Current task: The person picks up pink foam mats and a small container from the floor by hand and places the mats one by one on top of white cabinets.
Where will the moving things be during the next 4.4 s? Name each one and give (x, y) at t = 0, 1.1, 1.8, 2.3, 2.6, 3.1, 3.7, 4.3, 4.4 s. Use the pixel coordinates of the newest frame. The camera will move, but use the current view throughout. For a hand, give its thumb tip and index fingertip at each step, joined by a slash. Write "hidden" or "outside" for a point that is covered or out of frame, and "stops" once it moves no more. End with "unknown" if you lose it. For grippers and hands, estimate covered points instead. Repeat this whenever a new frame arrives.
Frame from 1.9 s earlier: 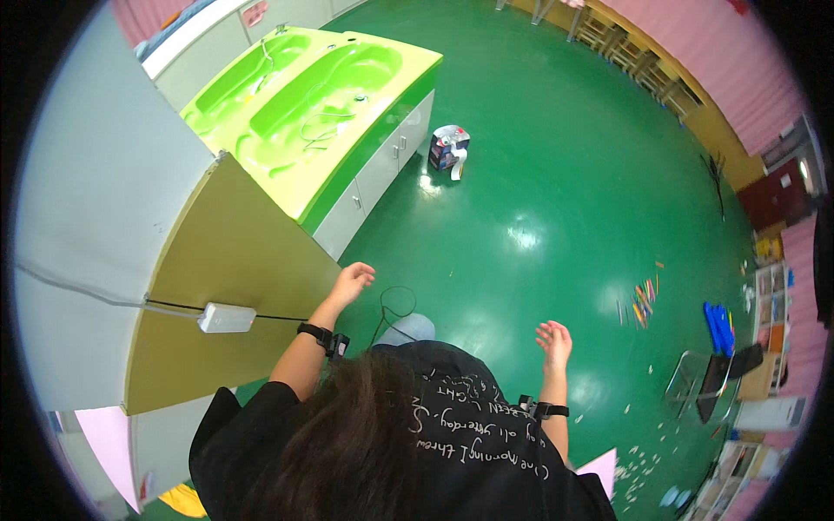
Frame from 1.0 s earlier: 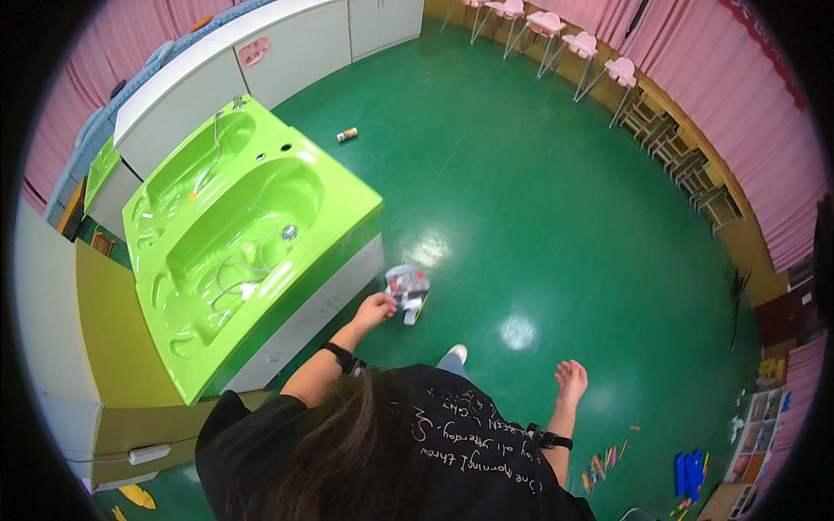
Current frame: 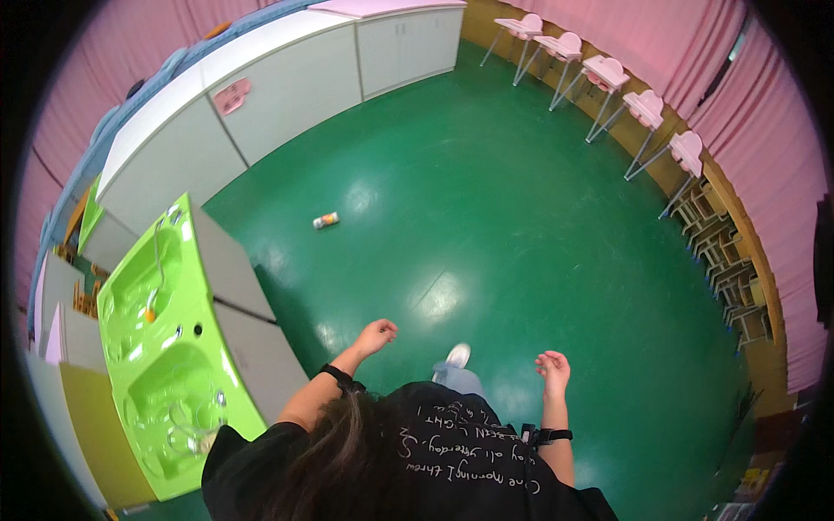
left hand: (390, 333)/(395, 331) (455, 123)/(457, 123) (479, 76)/(480, 77) (484, 55)/(484, 55) (500, 44)/(501, 44) (488, 27)/(488, 28) (479, 6)/(479, 6) (455, 4)/(454, 5) (449, 4)/(449, 4)
right hand: (547, 355)/(549, 353) (569, 117)/(567, 117) (564, 72)/(563, 74) (556, 46)/(555, 47) (553, 44)/(552, 45) (516, 15)/(515, 16) outside outside outside

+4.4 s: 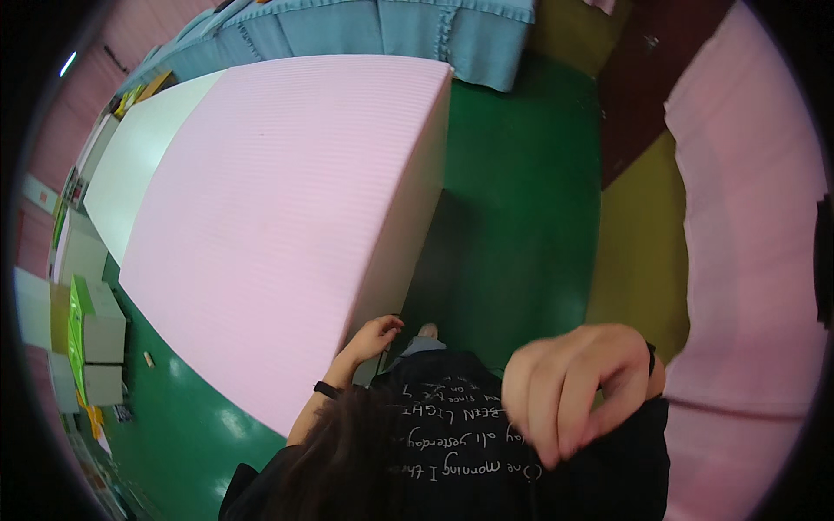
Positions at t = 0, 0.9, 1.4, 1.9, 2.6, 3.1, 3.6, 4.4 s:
left hand: (395, 331)/(401, 326) (470, 119)/(471, 119) (463, 77)/(464, 77) (427, 44)/(427, 46) (366, 27)/(366, 29) (317, 40)/(317, 41) (285, 47)/(285, 48) (228, 103)/(229, 104)
right hand: (582, 438)/(568, 443) (590, 85)/(586, 86) (541, 31)/(538, 33) outside outside outside outside (233, 42)/(233, 43)

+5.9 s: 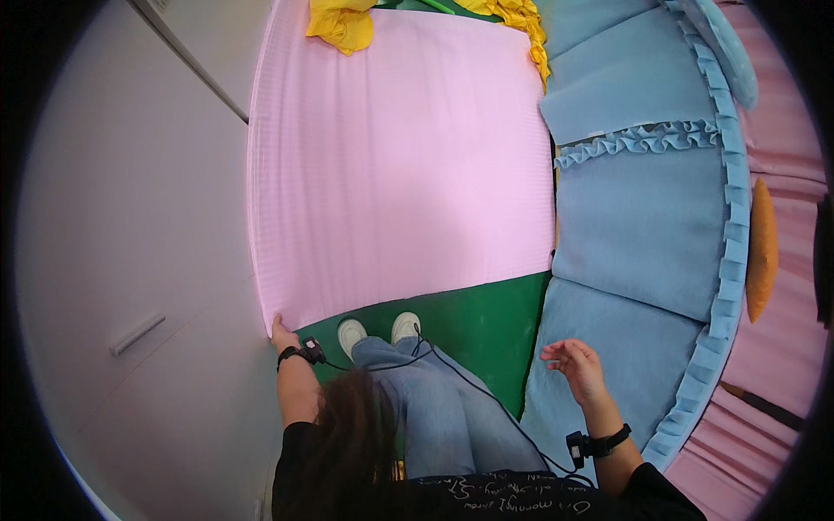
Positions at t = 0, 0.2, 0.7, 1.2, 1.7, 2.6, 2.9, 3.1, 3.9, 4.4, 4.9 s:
pink foam mat: (404, 163) (404, 159) (462, 130) (537, 135) (498, 191) (228, 55) hidden hidden (95, 422) (100, 409) (100, 381)
left hand: (280, 316)/(277, 319) (287, 316)/(285, 322) (373, 293)/(367, 266) unknown
right hand: (568, 342)/(555, 347) (566, 349)/(553, 353) (553, 368)/(527, 377) (619, 335)/(594, 293) (556, 365)/(569, 340) (589, 347)/(580, 331) (735, 463)/(746, 449) unknown

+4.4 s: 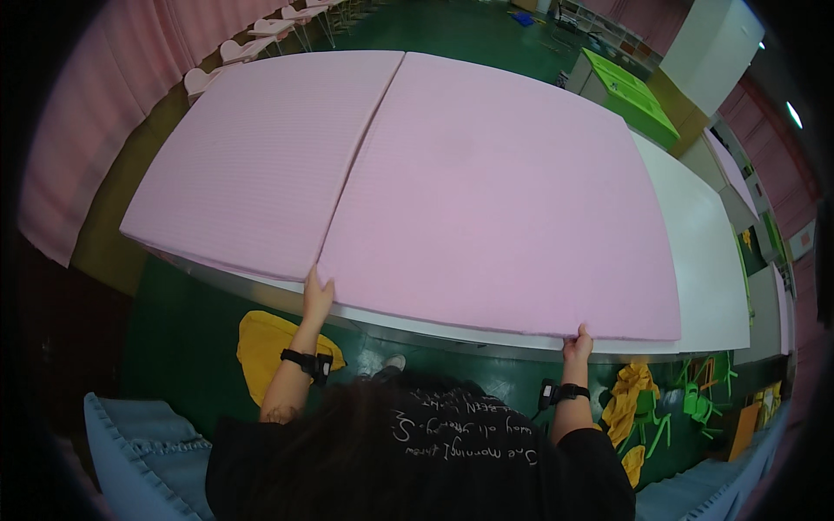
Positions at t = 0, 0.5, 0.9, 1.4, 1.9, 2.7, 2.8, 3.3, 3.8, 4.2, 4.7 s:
pink foam mat: (495, 195) (525, 221) (535, 239) (474, 202) stops
left hand: (337, 281)/(319, 263) (338, 313)/(316, 275) (353, 285)/(351, 254) (565, 357)/(580, 356) (604, 374)/(613, 375) (654, 442)/(654, 445) (658, 452)/(658, 455) (654, 464)/(652, 468) outside outside outside
right hand: (585, 324)/(586, 320) (581, 336)/(578, 345) (570, 365)/(562, 369) (536, 515)/(535, 514) (540, 513)/(539, 510) outside outside outside outside (459, 475)/(458, 474) (384, 430)/(384, 431)

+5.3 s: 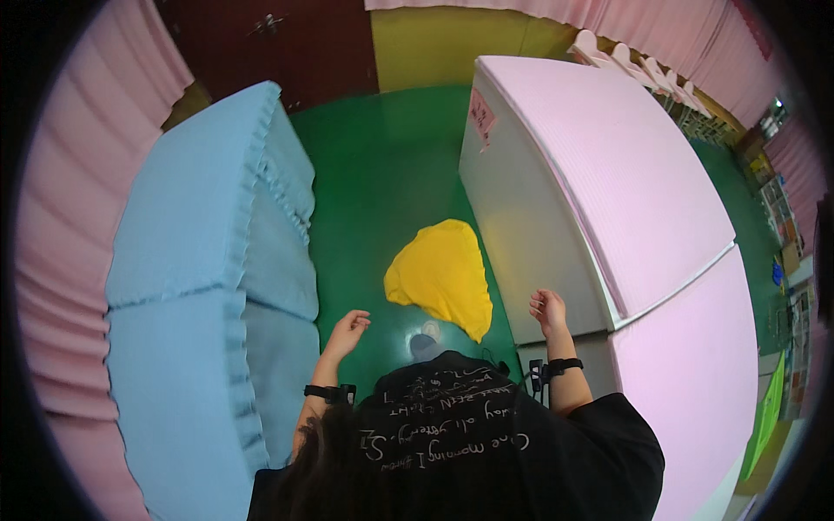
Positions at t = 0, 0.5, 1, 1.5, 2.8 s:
left hand: (361, 322)/(364, 315) (331, 202)/(336, 201) (333, 113)/(336, 113) (379, 66)/(381, 67) (533, 43)/(538, 44)
right hand: (544, 292)/(539, 292) (528, 179)/(525, 180) (480, 105)/(479, 107) (460, 67)/(458, 68) (574, 64)/(574, 65)

